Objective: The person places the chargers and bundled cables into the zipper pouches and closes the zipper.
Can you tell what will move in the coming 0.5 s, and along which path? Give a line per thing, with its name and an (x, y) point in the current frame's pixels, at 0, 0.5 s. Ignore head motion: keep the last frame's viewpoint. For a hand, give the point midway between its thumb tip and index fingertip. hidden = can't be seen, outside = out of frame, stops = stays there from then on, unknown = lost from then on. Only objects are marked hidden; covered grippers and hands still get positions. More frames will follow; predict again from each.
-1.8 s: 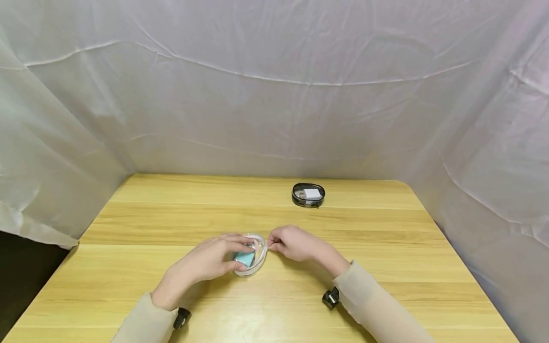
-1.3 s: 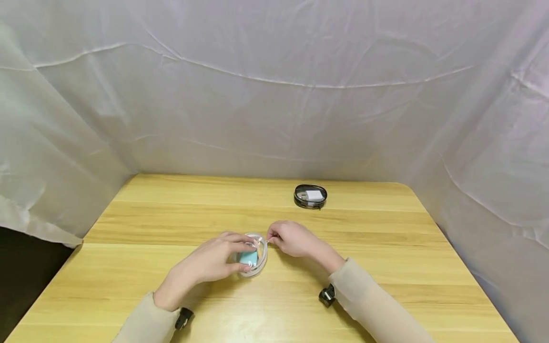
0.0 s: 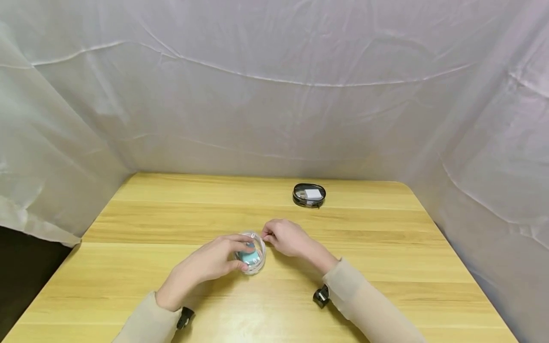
right hand: (265, 238) (271, 249)

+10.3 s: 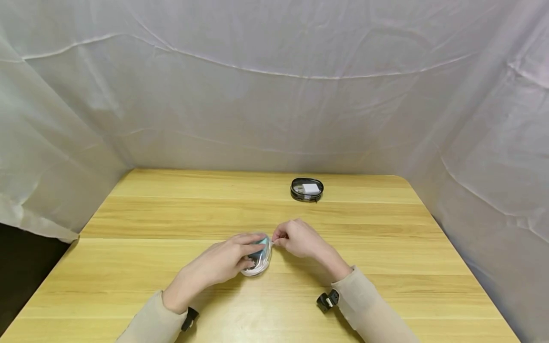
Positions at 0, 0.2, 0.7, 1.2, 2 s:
right hand: (276, 243) (276, 244) (278, 250) (275, 251) (263, 244)

